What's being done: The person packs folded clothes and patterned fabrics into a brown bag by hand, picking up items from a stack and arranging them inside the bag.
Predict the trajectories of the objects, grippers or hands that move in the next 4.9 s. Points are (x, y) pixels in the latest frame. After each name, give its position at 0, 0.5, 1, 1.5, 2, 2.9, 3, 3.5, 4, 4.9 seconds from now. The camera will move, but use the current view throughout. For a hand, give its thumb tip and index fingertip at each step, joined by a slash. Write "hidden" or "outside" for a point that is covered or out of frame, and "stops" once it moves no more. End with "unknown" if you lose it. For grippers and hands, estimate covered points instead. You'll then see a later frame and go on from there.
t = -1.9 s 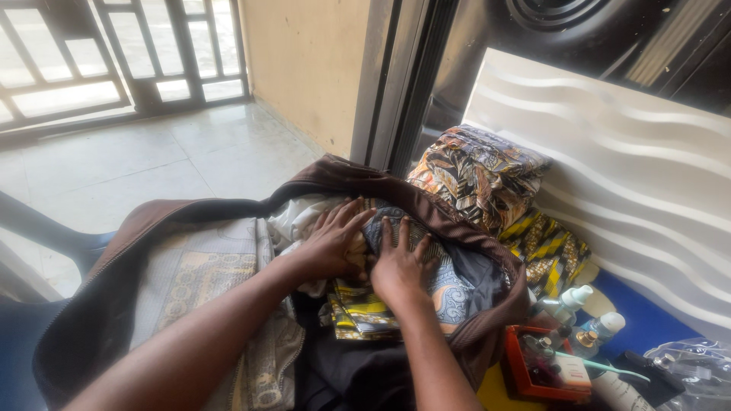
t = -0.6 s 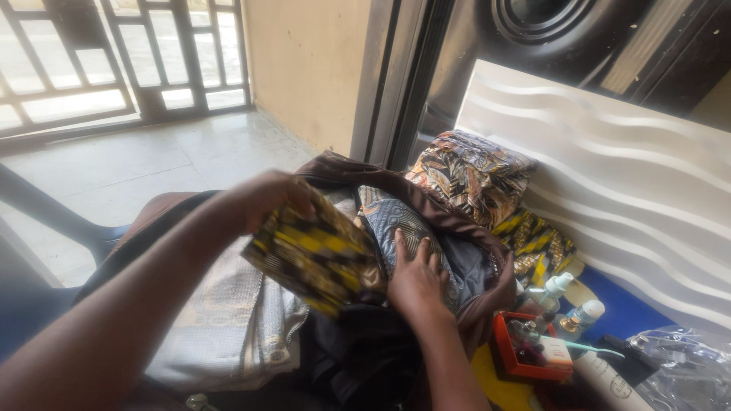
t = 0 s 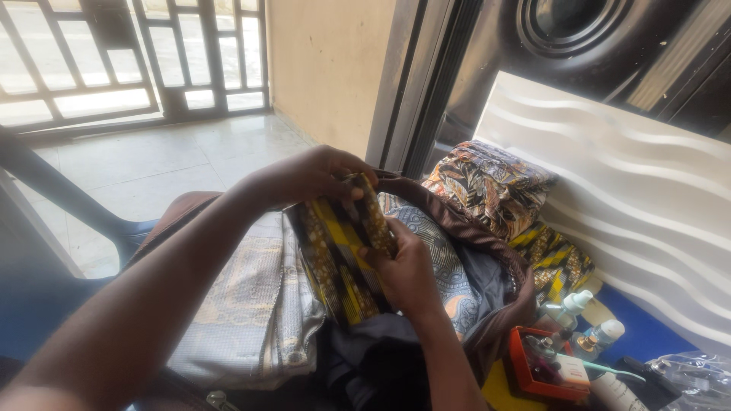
small folded yellow and black patterned fabric: (343, 253) (244, 255) (228, 257) (204, 289) (182, 282) (211, 264) (214, 266) (210, 252) (208, 265) (228, 283)
brown duffel bag: (326, 308) (326, 308) (326, 308) (331, 293) (331, 293) (318, 257) (314, 252) (337, 264) (329, 285) (329, 285)
left hand: (359, 195)/(373, 183) (294, 156)/(277, 140) (267, 201)/(249, 214) (286, 201)/(266, 217) (220, 197)/(205, 183) (155, 183)/(167, 200) (156, 179)/(169, 194) (144, 218)/(139, 220) (300, 230)/(297, 214) (287, 264)/(281, 259)
right hand: (357, 250)/(363, 225) (278, 253)/(307, 216) (276, 263)/(282, 223) (255, 297)/(256, 254) (189, 306)/(195, 264) (197, 315)/(189, 306) (205, 310)/(196, 310) (184, 305)/(165, 275) (180, 306)/(175, 263) (255, 305)/(280, 280)

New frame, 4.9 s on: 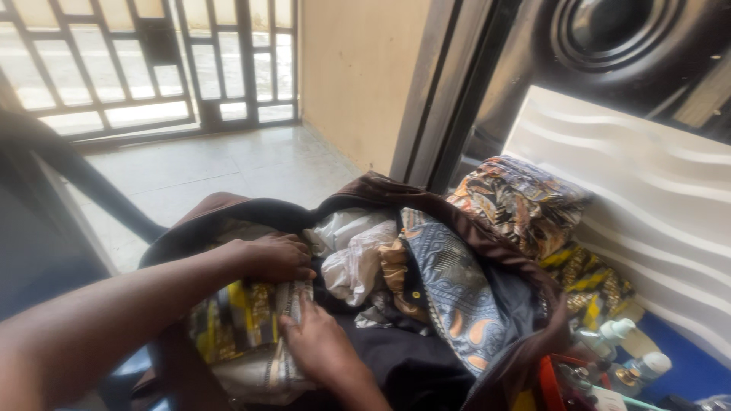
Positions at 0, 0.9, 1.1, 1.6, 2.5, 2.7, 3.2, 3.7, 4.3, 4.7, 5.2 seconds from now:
large folded yellow and black patterned fabric: (588, 283) (588, 283) (588, 283) (588, 283) (588, 283) (588, 283) (588, 283) (588, 283) (591, 281) (617, 272) (646, 232)
left hand: (314, 276)/(308, 270) (336, 318)/(349, 286) (355, 287)/(344, 287) (415, 253)/(391, 255) (417, 233)/(409, 213) (426, 223)/(409, 202) (616, 222)/(601, 223) (591, 268)/(578, 264) (562, 280)/(553, 288) (589, 253)/(580, 251) (599, 219)/(620, 232)
right hand: (281, 317)/(307, 292) (350, 357)/(361, 329) (350, 355)/(363, 326) (371, 336)/(372, 313) (426, 297)/(425, 239) (426, 282)/(439, 236) (605, 269)/(621, 238) (648, 271)/(664, 272) (605, 298)/(608, 310) (644, 278)/(635, 282) (686, 246)/(672, 242)

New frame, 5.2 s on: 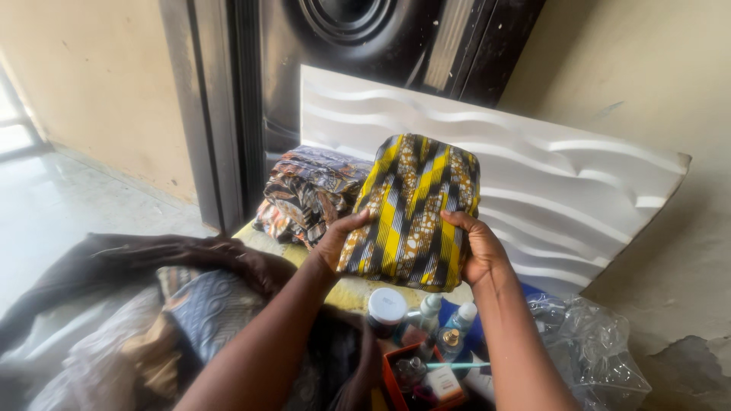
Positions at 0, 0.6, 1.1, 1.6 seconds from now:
large folded yellow and black patterned fabric: (411, 212) hidden outside outside
left hand: (368, 213)/(395, 215) (167, 203)/(249, 200) outside/(42, 380) outside/(31, 380)
right hand: (444, 215)/(437, 211) (351, 238)/(334, 209) outside/(147, 373) (101, 380)/(138, 340)

